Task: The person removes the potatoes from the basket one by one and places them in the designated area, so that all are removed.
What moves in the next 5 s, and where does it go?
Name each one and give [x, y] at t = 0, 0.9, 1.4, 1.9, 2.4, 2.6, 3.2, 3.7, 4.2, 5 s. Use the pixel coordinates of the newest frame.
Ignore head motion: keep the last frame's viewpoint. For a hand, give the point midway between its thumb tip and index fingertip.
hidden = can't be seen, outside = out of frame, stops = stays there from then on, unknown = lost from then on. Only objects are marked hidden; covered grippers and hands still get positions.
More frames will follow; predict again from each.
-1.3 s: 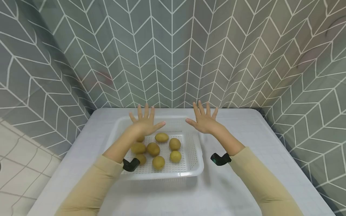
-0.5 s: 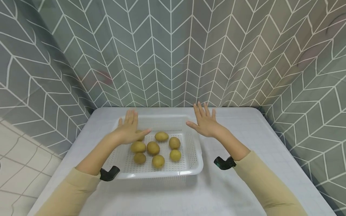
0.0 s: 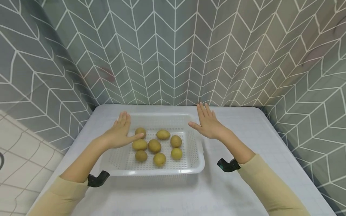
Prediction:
left hand: [132, 125] [115, 149] [113, 156] unknown
right hand: [193, 114] [190, 124] [187, 124] [185, 126] [170, 126] [163, 126] [152, 129] [154, 131] [158, 135] [160, 138]

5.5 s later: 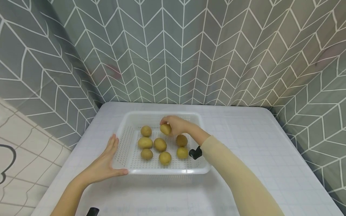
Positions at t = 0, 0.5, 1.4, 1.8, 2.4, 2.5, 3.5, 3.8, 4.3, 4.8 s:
yellow oval potato: [166, 129] [161, 118] [178, 109] [191, 109] [209, 109] [211, 110] [228, 117] [226, 122] [223, 130] [222, 132]
right hand: [163, 131] [157, 120] [175, 111] [189, 111] [206, 112] [208, 111] [225, 119] [224, 125] [220, 131] [219, 134]

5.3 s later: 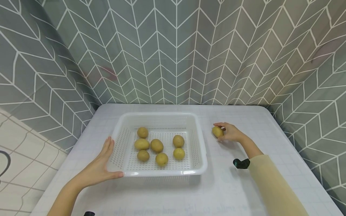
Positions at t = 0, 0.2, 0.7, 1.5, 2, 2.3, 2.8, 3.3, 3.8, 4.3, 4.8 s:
right hand: [216, 133] [217, 133] [221, 127] [209, 120] [200, 119] [192, 118] [174, 119] [159, 124] [150, 128] [149, 133] [152, 140]

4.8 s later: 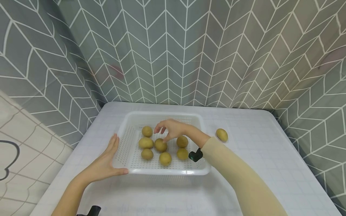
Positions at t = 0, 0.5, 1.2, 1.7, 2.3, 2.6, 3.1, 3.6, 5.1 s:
brownish-yellow plump potato: [161, 145] [161, 145] [160, 145] [160, 140] [159, 125] [163, 121] [168, 117] [180, 112] [209, 113]
right hand: [157, 139] [158, 145] [158, 148] [157, 141] [158, 126] [162, 121] [167, 118] [179, 113] [208, 114]

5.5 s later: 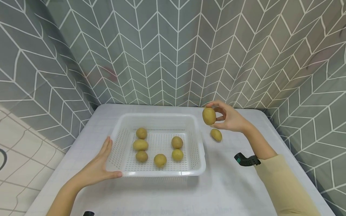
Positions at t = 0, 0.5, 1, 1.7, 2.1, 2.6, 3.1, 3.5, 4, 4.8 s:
brownish-yellow plump potato: [209, 116] [218, 119] [228, 123] [229, 131] [224, 139] [222, 145] [220, 148] stops
right hand: [209, 117] [218, 120] [228, 125] [229, 133] [224, 141] [222, 147] [219, 149] [219, 149] [223, 146] [218, 137]

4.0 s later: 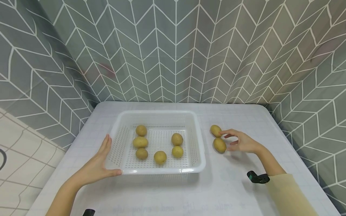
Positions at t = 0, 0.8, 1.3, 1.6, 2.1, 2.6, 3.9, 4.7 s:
right hand: [223, 142] [218, 134] [210, 130] [203, 128] [192, 127] [177, 126] [147, 133] [136, 146]

